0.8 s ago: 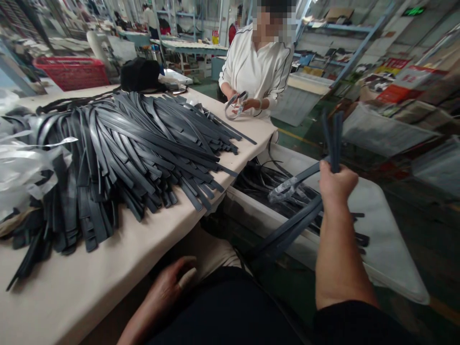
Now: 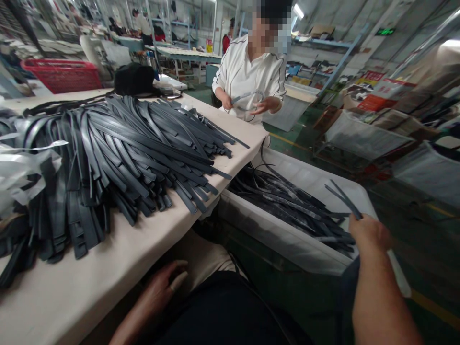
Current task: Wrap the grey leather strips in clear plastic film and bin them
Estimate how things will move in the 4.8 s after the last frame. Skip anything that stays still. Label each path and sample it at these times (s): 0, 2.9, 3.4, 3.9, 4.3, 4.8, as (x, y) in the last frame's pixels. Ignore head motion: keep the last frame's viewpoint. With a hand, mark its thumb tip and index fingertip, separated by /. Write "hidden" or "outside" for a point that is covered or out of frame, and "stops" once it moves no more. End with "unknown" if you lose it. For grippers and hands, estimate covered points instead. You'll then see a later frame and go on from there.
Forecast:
bunch of grey leather strips: (357, 217) hidden (70, 263) (36, 272) (30, 299) (37, 293)
clear plastic film sleeve: hidden outside (12, 313) (41, 314) outside (50, 328)
left hand: (185, 274)/(188, 266) outside outside outside/(69, 329) (3, 343)/(50, 324) (89, 328)/(106, 320)

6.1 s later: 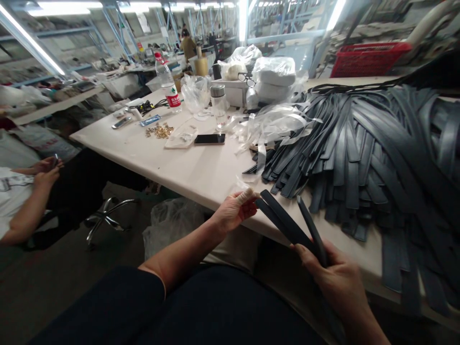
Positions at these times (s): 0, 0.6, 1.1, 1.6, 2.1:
bunch of grey leather strips: (305, 244) (298, 236) (291, 222) stops
left hand: (251, 188)/(255, 196) (256, 188)/(260, 197) (272, 205)/(276, 216) (267, 208)/(270, 215) (252, 198)/(254, 204)
right hand: (296, 244)/(298, 246) (294, 243)/(296, 244) (285, 230)/(286, 236) (289, 230)/(292, 237) (287, 235)/(289, 237)

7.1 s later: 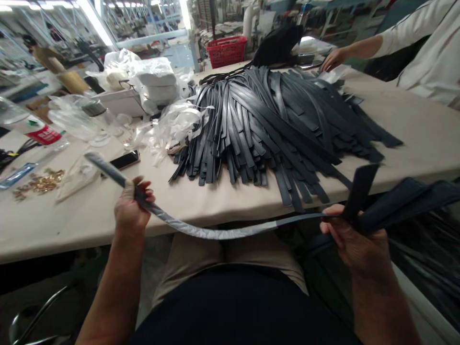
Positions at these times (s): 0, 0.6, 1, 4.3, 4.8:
bunch of grey leather strips: (352, 213) (348, 218) (364, 222) (259, 206) (192, 199)
clear plastic film sleeve: (188, 228) (250, 248) (281, 241) hidden hidden
clear plastic film sleeve: hidden hidden hidden (156, 170) (174, 193)
left hand: (129, 181)/(140, 179) (280, 241)/(279, 253) (283, 250)/(275, 257) (158, 186)/(164, 191) (182, 218)/(193, 219)
right hand: (326, 215)/(328, 212) (327, 225)/(321, 220) (347, 223)/(344, 224) (246, 203)/(240, 212) (177, 201)/(182, 210)

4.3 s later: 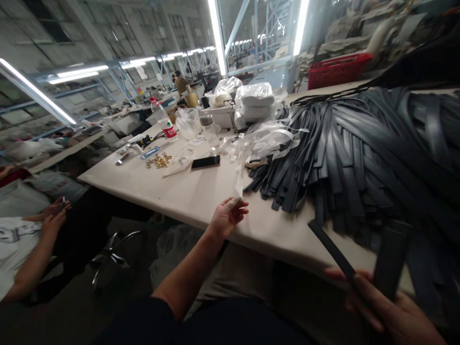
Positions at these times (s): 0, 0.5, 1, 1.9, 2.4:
bunch of grey leather strips: (363, 278) (272, 224) (266, 229) (317, 273) (310, 259)
clear plastic film sleeve: (240, 180) (251, 209) (249, 213) (241, 208) (239, 221)
left hand: (239, 196)/(239, 201) (256, 238)/(262, 243) (267, 247)/(271, 254) (260, 217)/(267, 227) (280, 236)/(283, 242)
right hand: (343, 263)/(321, 266) (260, 220)/(256, 229) (254, 231)/(259, 238) (318, 275)/(317, 280) (305, 261)/(303, 266)

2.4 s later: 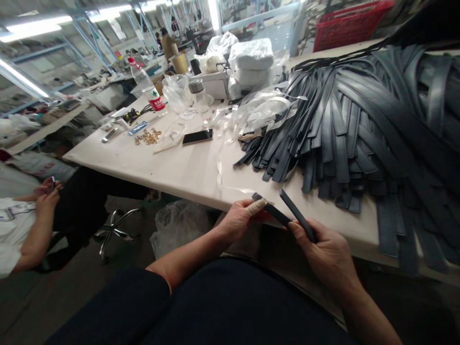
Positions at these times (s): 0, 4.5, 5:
bunch of grey leather strips: (293, 219) (345, 325) (296, 260)
clear plastic film sleeve: (229, 190) (259, 200) (252, 203)
left hand: (267, 201)/(270, 208) (328, 290)/(318, 294) (237, 181)/(250, 183)
right hand: (288, 221)/(286, 226) (342, 316)/(328, 297) unknown

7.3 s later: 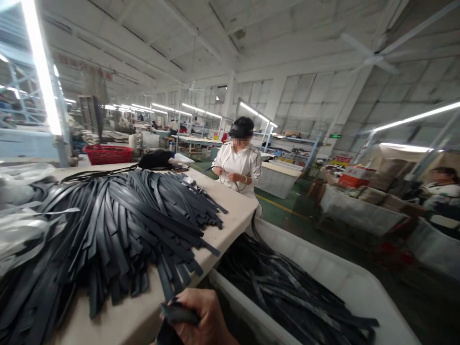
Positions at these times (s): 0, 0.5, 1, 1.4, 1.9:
bunch of grey leather strips: hidden (247, 286) (313, 293) (317, 323) hidden
clear plastic film sleeve: hidden outside (279, 259) (290, 287) hidden

